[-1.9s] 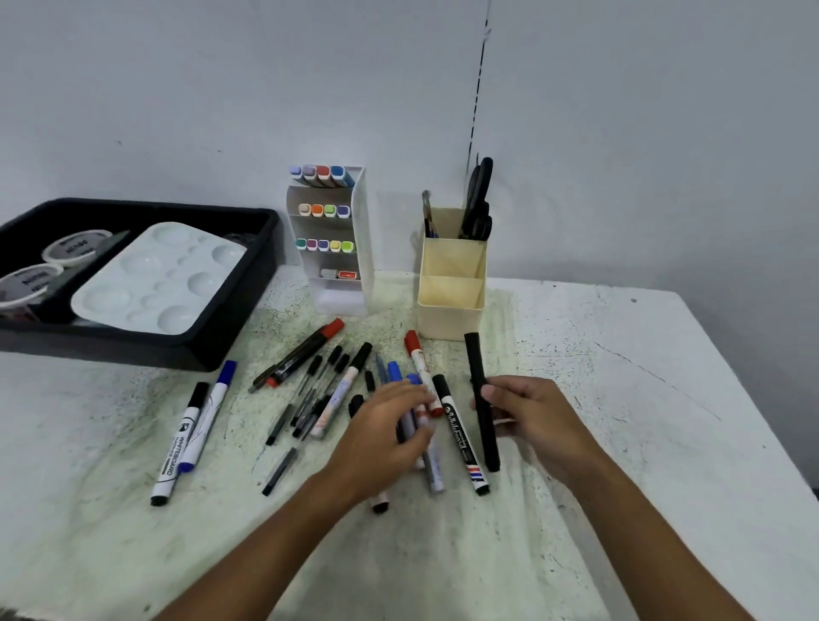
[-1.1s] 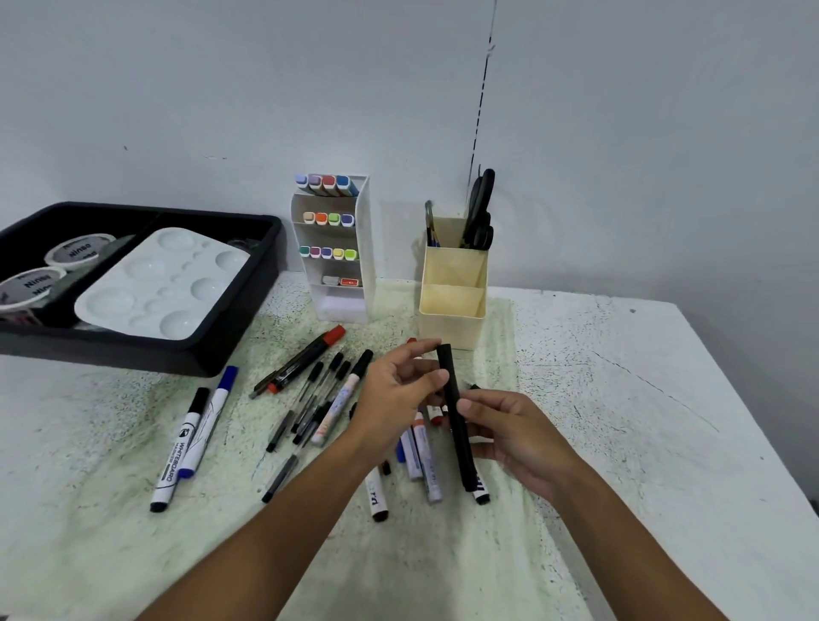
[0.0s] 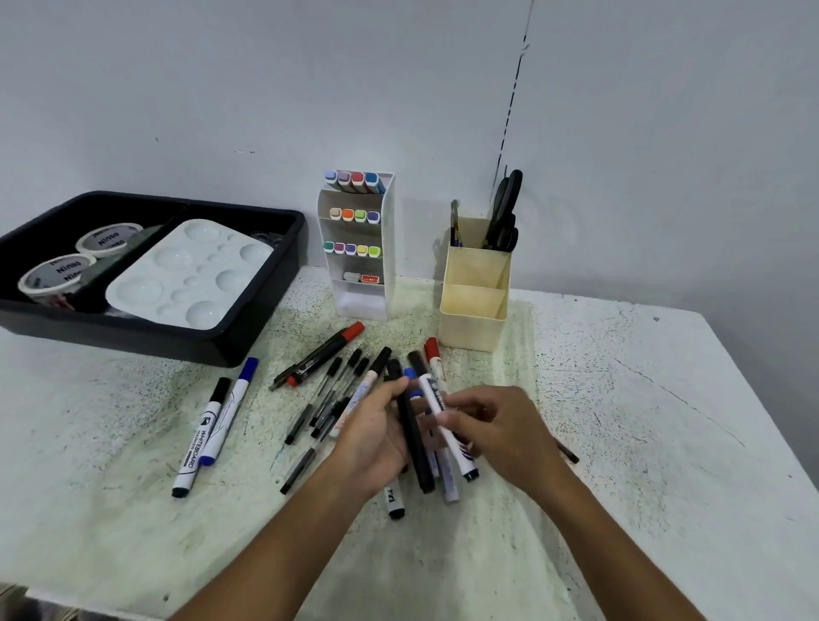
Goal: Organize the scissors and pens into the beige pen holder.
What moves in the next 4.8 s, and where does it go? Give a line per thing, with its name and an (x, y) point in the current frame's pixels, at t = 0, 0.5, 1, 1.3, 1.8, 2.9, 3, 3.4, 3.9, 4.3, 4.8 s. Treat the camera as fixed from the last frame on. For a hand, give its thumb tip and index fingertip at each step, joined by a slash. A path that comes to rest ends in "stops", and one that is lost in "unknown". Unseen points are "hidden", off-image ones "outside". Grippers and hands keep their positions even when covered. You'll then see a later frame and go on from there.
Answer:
all-black marker: (411, 426) (378, 425) (372, 419) (359, 423) (369, 418) (457, 368) (460, 362) (479, 273) (467, 224) (458, 231) (459, 256)
black-and-white marker with stripes: (443, 416) (387, 427) (379, 422) (364, 428) (363, 422) (484, 363) (492, 356) (509, 258) (491, 198) (478, 207) (478, 240)
white marker with red cap: (436, 371) (431, 379) (390, 416) (376, 422) (369, 417) (503, 365) (512, 359) (528, 256) (507, 199) (494, 201) (493, 233)
lavender marker with blue cap: (445, 461) (445, 461) (445, 461) (438, 441) (408, 412) (507, 376) (512, 369) (524, 283) (509, 229) (503, 227) (501, 248)
left hand: (414, 383)/(439, 391) (394, 398)/(402, 390) (397, 387)/(406, 390) (393, 395)/(400, 398) (410, 397)/(414, 387) (505, 364)/(503, 350) (511, 354)/(501, 340) (484, 294)/(462, 272) (467, 244)/(462, 180) (460, 258)/(461, 193) (460, 275)/(457, 229)
right hand: (440, 413)/(436, 406) (437, 379)/(446, 393) (434, 378)/(430, 389) (420, 408)/(440, 422) (398, 371)/(406, 392) (465, 319)/(452, 330) (470, 312)/(465, 322) (493, 241)/(482, 243) (472, 213)/(462, 209) (463, 236)/(445, 226) (468, 269)/(453, 247)

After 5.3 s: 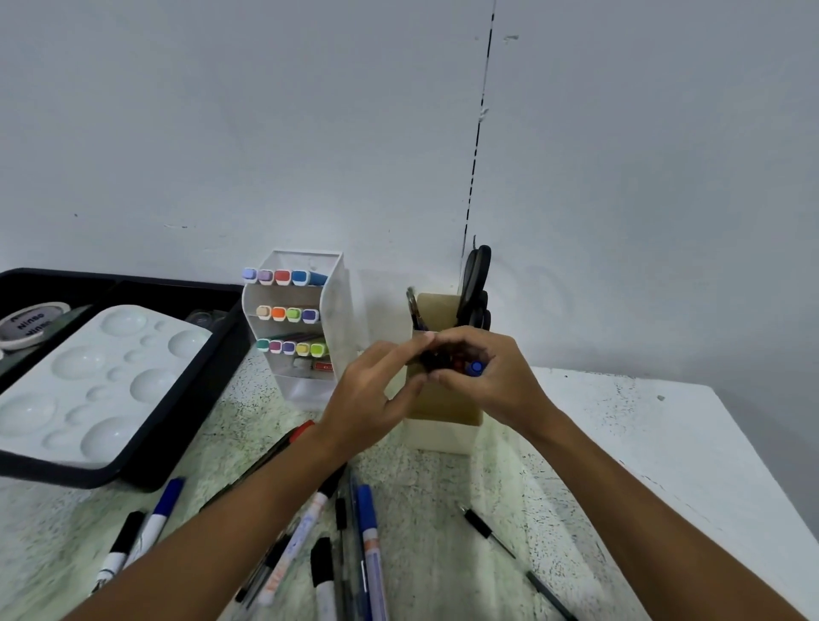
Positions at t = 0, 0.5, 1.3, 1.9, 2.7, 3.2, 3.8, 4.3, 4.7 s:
black-and-white marker with stripes: (444, 360) (441, 364) (439, 363) (428, 363) stops
white marker with red cap: (458, 364) (457, 366) (456, 365) (442, 366) stops
lavender marker with blue cap: (475, 368) (481, 370) (472, 368) (458, 367) stops
lavender marker with blue cap: (370, 553) (370, 553) (370, 553) (370, 553) (370, 553) (370, 553) (332, 542) (230, 586) (232, 594)
thick white marker with black cap: (324, 586) (324, 586) (324, 586) (324, 586) (324, 586) (324, 586) (324, 586) (340, 600) (330, 585)
left hand: (424, 372)/(423, 329) (439, 375)/(441, 337) (437, 370)/(450, 342) (424, 370)/(430, 345) (407, 480)/(417, 430) (335, 602)/(333, 515) (287, 509)/(313, 502) (217, 516)/(238, 527) (230, 543)/(249, 542)
right hand: (435, 371)/(427, 341) (469, 386)/(463, 343) (456, 372)/(444, 359) (438, 377)/(430, 359) (450, 468)/(442, 430) (355, 552)/(353, 519) (316, 552)/(309, 536) (304, 560)/(322, 560) (291, 568)/(310, 585)

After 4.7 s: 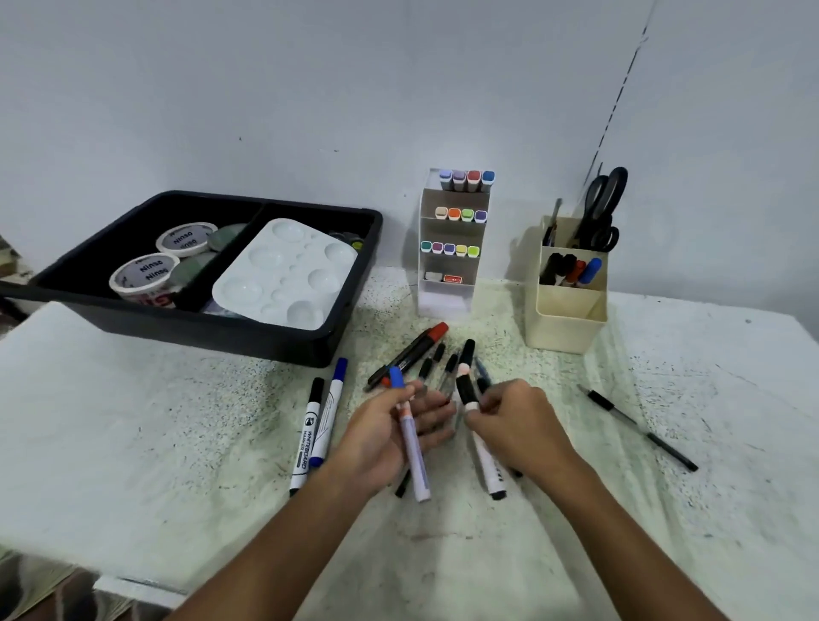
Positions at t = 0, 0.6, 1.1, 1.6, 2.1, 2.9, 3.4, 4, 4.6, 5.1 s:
lavender marker with blue cap: (409, 434) (388, 435) (388, 432) (356, 432) (353, 427) (465, 388) (531, 381) (598, 327) (616, 259) (600, 213)
thick white marker with black cap: (481, 437) (403, 430) (404, 427) (371, 426) (367, 423) (479, 385) (548, 379) (628, 317) (655, 253) (629, 212)
orange-labelled white marker with black cap: (461, 375) (462, 390) (432, 413) (384, 416) (381, 412) (491, 377) (561, 374) (655, 317) (705, 259) (663, 204)
black marker with red cap: (416, 352) (416, 352) (416, 352) (416, 353) (426, 356) (502, 376) (565, 378) (640, 327) (678, 263) (642, 217)
left hand: (419, 389)/(433, 389) (406, 399)/(415, 393) (408, 386)/(425, 390) (384, 397)/(390, 393) (382, 396)/(388, 390) (496, 368)/(492, 353) (559, 370)/(557, 353) (604, 291)/(617, 280) (611, 265)/(607, 245) (594, 234)/(602, 209)
right hand: (468, 410)/(483, 422) (449, 366)/(467, 348) (419, 368)/(420, 345) (448, 333)/(429, 316) (457, 349)/(452, 344) (490, 322)/(496, 316) (543, 324)/(528, 325) (614, 280)/(605, 275) (652, 239)/(659, 242) (625, 219)/(621, 204)

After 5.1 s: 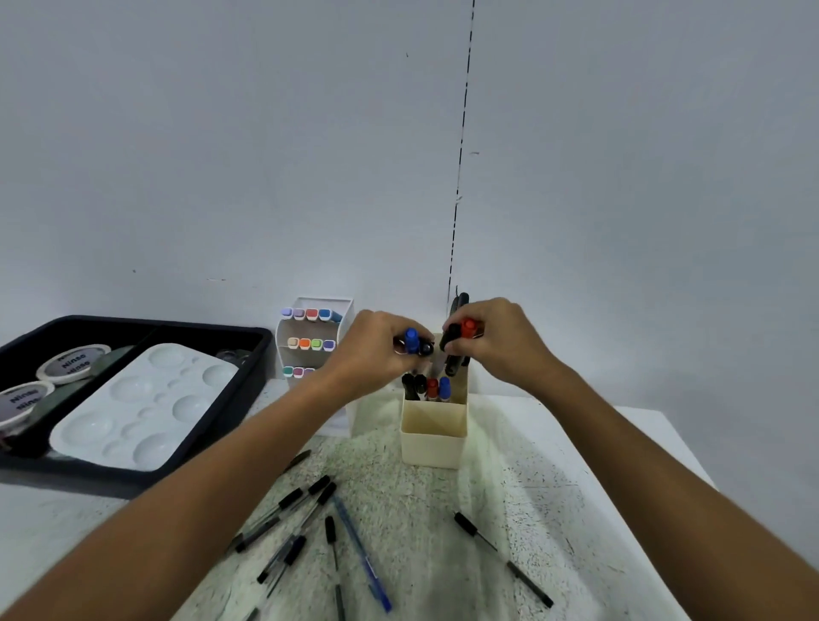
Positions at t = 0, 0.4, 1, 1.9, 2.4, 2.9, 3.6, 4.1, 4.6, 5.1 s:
lavender marker with blue cap: (412, 348) (414, 346) (407, 357) hidden hidden (413, 365) stops
thick white marker with black cap: (426, 351) (427, 351) (420, 356) (419, 367) (422, 367) (421, 368) (421, 368) hidden hidden hidden
orange-labelled white marker with black cap: (447, 346) (440, 350) (433, 357) (433, 366) (434, 365) (431, 364) (431, 364) hidden hidden hidden
black marker with red cap: (462, 346) (455, 348) (449, 356) (448, 373) (447, 375) (447, 377) (438, 369) stops
black-capped whiteboard marker: (133, 580) (133, 580) (133, 580) (133, 580) (133, 580) (133, 580) (133, 580) (133, 580) (133, 580) (96, 620)
blue-capped whiteboard marker: (172, 548) (172, 548) (172, 548) (172, 548) (172, 548) (172, 548) (172, 548) (172, 548) (172, 548) (165, 577)
left hand: (425, 361)/(430, 338) (427, 368)/(430, 350) (422, 364)/(425, 359) (425, 350)/(433, 367) (417, 355)/(422, 356) (406, 372)/(406, 353) (366, 501)/(370, 469) (274, 566)/(274, 508) (150, 556)/(142, 529) (147, 570)/(157, 507)
right hand: (447, 348)/(442, 335) (441, 365)/(436, 356) (436, 369)/(434, 367) (437, 353)/(437, 370) (437, 362)/(432, 375) (458, 384)/(446, 349) (416, 457)/(403, 437) (283, 537)/(292, 527) (178, 531)/(208, 488) (145, 577)/(197, 501)

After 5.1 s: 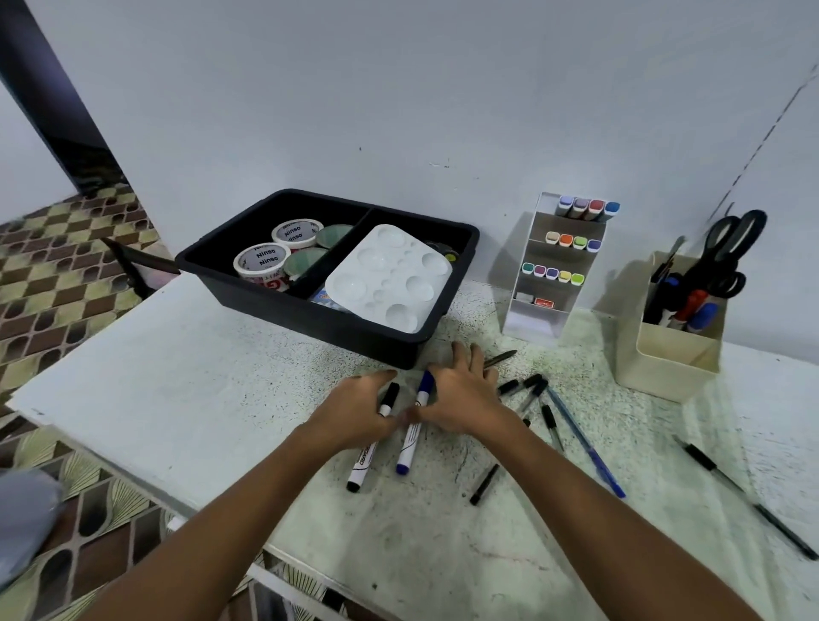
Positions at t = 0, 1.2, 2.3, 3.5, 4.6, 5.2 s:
black-capped whiteboard marker: (372, 438) (743, 250) (689, 299) (661, 310) hidden hidden
blue-capped whiteboard marker: (415, 423) outside (742, 309) (717, 317) stops
clear ballpoint pen with black cap: (750, 501) (750, 501) (750, 501) hidden hidden (614, 437)
clear ballpoint pen with black cap: (555, 434) (555, 434) (555, 434) (555, 434) hidden (586, 424)
clear ballpoint pen with black cap: (495, 467) (495, 467) (495, 467) hidden hidden (576, 486)
dark slim pen: (486, 364) (486, 364) (486, 364) (486, 364) (536, 403) (529, 434)
clear ballpoint pen with black cap: (556, 403) (556, 403) (556, 403) (556, 403) (571, 406) (541, 454)
clear ballpoint pen with black cap: (570, 409) (570, 409) (570, 409) (570, 409) (580, 412) (555, 433)
left hand: (398, 413)/(395, 366) (740, 238)/(766, 184) (715, 288)/(728, 274) (631, 433)/(618, 388) (551, 457)/(544, 406) (536, 538)/(543, 446)
right hand: (398, 418)/(421, 369) outside (741, 311)/(745, 300) (696, 438)/(705, 405) (562, 440)/(547, 399) (594, 456)/(585, 415)

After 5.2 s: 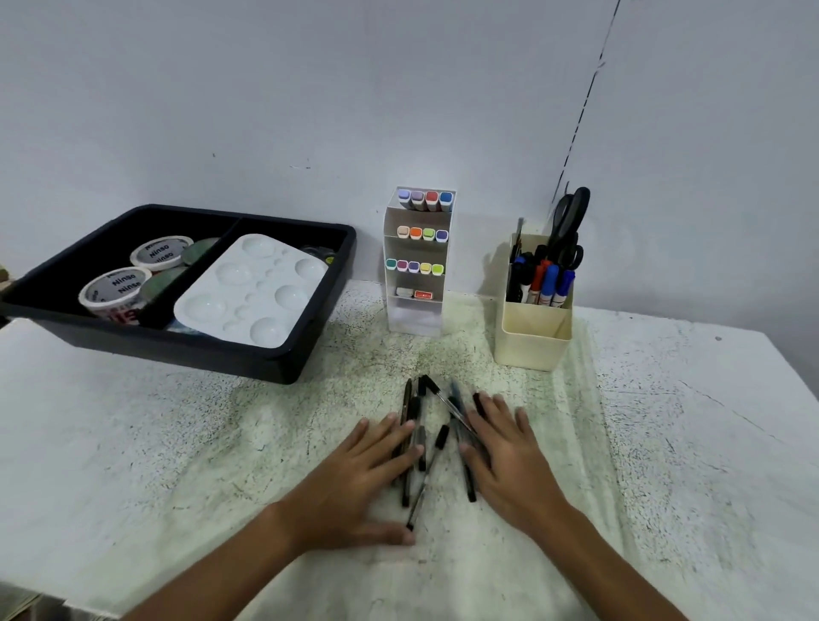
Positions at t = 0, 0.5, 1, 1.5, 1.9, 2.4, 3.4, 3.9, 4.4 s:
clear ballpoint pen with black cap: (484, 416) (475, 455) (494, 442) (394, 428) (395, 426) (411, 427) (395, 425) (379, 432) (397, 437)
blue ballpoint pen: (458, 410) (461, 433) (461, 433) (460, 433) (492, 438) (469, 417) (407, 439) (390, 438) (408, 444)
clear ballpoint pen with black cap: (453, 410) (448, 443) (448, 443) (448, 443) (448, 443) (448, 443) (424, 426) (397, 429) (416, 436)
clear ballpoint pen with black cap: (429, 476) (425, 459) (426, 459) (426, 459) (426, 459) (426, 459) (426, 459) (437, 471) (439, 440)
dark slim pen: (406, 429) (407, 422) hidden hidden hidden hidden hidden (408, 412) hidden
clear ballpoint pen with black cap: (412, 448) (420, 418) stops
left hand: (417, 531)/(422, 438) (449, 472)/(446, 405) (443, 440)/(438, 404) (410, 398)/(421, 384) (404, 391)/(419, 386) (425, 389)/(436, 387) (416, 390)/(435, 392) (404, 409)/(408, 394) (428, 408)/(437, 401)
right hand: (461, 440)/(464, 399) (468, 421)/(480, 422) (481, 412)/(484, 429) (461, 372)/(464, 374) (463, 376)/(468, 388) (456, 382)/(459, 396) (417, 365)/(419, 355) (435, 420)/(449, 394) (433, 387)/(429, 384)

